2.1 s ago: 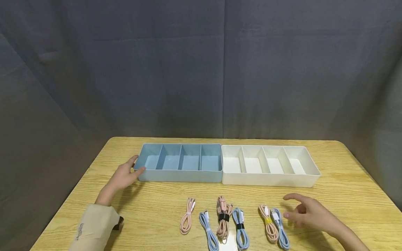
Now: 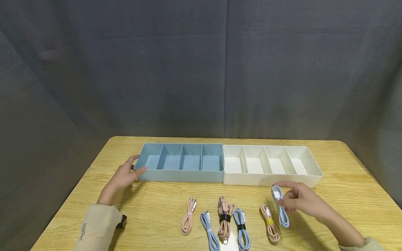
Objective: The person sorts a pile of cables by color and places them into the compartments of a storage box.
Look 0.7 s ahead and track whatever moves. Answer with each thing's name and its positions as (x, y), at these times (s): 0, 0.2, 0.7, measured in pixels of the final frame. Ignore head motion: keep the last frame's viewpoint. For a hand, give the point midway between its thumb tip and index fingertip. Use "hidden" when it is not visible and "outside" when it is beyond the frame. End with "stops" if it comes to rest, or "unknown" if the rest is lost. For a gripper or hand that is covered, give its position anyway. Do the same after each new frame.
light blue coiled cable: (281, 206) (279, 202) (271, 193)
right hand: (271, 189) (270, 185) (264, 177)

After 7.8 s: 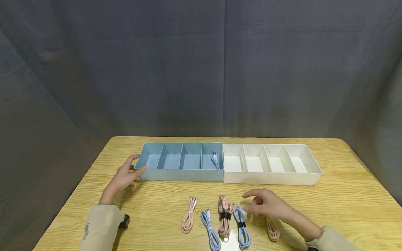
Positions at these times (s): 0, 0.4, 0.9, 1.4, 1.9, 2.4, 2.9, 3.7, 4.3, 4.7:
blue cable with black strap: (242, 226) (242, 226) (241, 227) (242, 226) (242, 227) (242, 226) (242, 227) (238, 211) (229, 195) (224, 183)
right hand: (241, 198) (238, 202) (234, 208) (235, 210) (238, 208) (241, 207) (242, 207) (241, 194) (234, 179) (230, 169)

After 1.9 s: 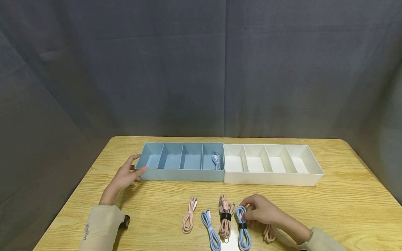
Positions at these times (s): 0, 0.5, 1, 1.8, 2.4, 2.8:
blue cable with black strap: (242, 227) (243, 227) (243, 227) (239, 212) (229, 195) (225, 183)
right hand: (239, 209) (241, 208) (243, 207) (242, 194) (235, 180) (230, 169)

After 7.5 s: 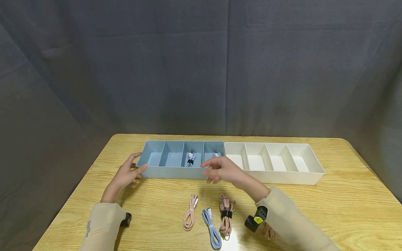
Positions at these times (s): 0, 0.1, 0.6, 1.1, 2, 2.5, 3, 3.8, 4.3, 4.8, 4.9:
light blue coiled cable: (211, 228) (211, 228) (211, 228) (211, 228) (211, 228) (210, 228) (208, 224) (203, 206) (197, 193) (190, 179) (190, 176)
right hand: (203, 168) (203, 170) (205, 183) (206, 193) (202, 204) (206, 206) (205, 202) (203, 186) (199, 174) (195, 162) (194, 159)

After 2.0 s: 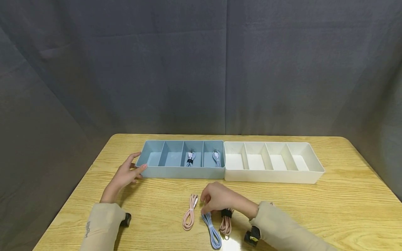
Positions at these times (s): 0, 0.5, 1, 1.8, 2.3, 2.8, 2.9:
light blue coiled cable: (211, 228) (210, 228) (208, 224) (202, 206) (196, 193) (190, 179) (189, 176)
right hand: (202, 204) (206, 206) (205, 202) (203, 185) (199, 174) (195, 161) (194, 159)

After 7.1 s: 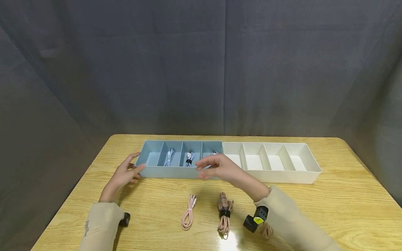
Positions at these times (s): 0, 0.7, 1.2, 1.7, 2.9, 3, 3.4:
pink cable with yellow strap: (267, 230) (267, 230) (267, 230) (267, 230) (267, 230) (267, 230) (264, 219)
right hand: (198, 167) (215, 172) (230, 173) (240, 178) (258, 194) (258, 197) (259, 203)

